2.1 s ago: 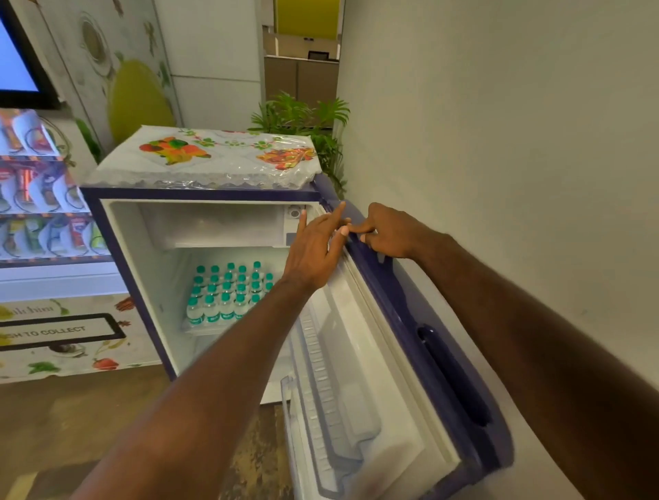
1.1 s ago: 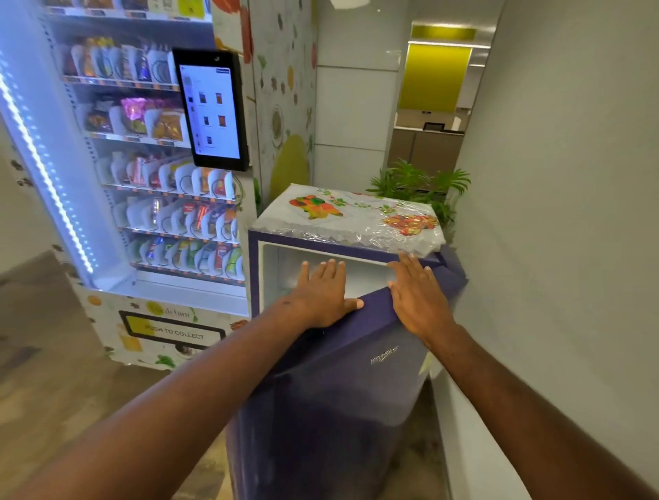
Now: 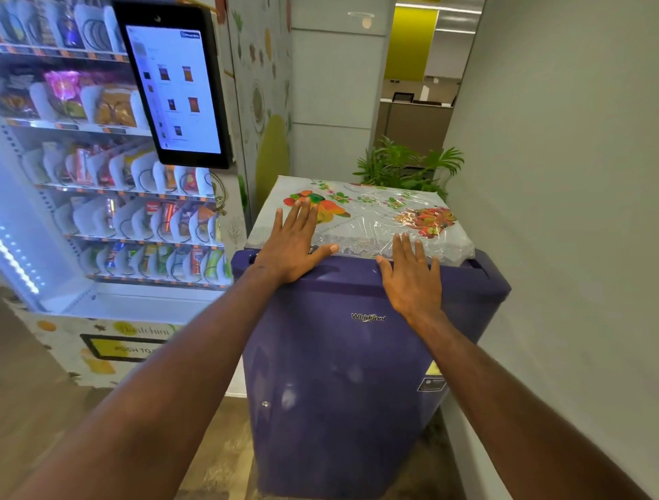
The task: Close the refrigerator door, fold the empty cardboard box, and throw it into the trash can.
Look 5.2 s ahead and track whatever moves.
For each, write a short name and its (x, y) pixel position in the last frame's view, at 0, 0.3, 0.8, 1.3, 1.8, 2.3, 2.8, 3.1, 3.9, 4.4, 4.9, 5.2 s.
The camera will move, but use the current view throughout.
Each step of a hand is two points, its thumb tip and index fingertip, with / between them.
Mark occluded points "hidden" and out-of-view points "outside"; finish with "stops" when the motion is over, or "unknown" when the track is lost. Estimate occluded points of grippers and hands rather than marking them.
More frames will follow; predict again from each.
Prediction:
purple refrigerator door: (350, 366) (344, 357) (276, 488) stops
left hand: (334, 244)/(315, 204) (333, 241)/(317, 201) (332, 237)/(322, 198) (315, 295)/(301, 248) (276, 472)/(257, 405) outside outside outside outside outside outside outside
right hand: (381, 256)/(401, 235) (380, 254)/(398, 233) (382, 253)/(407, 231) (380, 288)/(419, 257) (344, 447)/(384, 397) outside outside outside outside outside outside outside

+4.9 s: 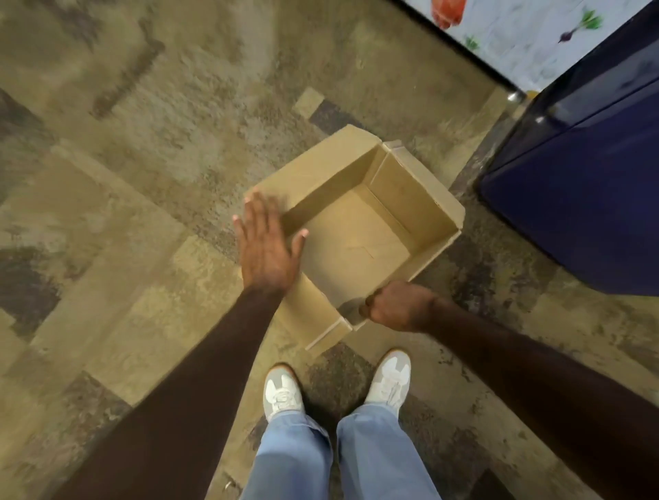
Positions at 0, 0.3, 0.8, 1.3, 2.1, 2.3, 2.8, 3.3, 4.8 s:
printed cardboard box: (352, 235) (389, 216) (426, 209) (650, 221) outside outside outside outside outside
left hand: (303, 227)/(268, 194) (300, 171)/(293, 210) (579, 43)/(523, 153) unknown
right hand: (379, 309)/(374, 303) (419, 325)/(406, 313) outside unknown

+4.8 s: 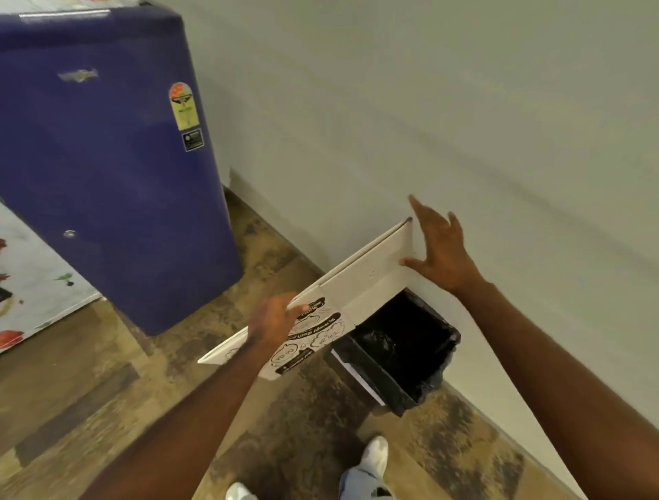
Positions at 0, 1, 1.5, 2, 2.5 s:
printed cardboard box: (329, 307) (463, 289) (427, 313) (406, 323) (397, 331)
left hand: (307, 301)/(303, 302) (457, 277)/(449, 255) (412, 306)/(412, 299) (391, 319)/(389, 313) (377, 327)/(378, 320)
right hand: (397, 260)/(413, 201) (470, 275)/(461, 266) (432, 306)/(426, 299) (407, 320)/(403, 312) (395, 328)/(390, 318)

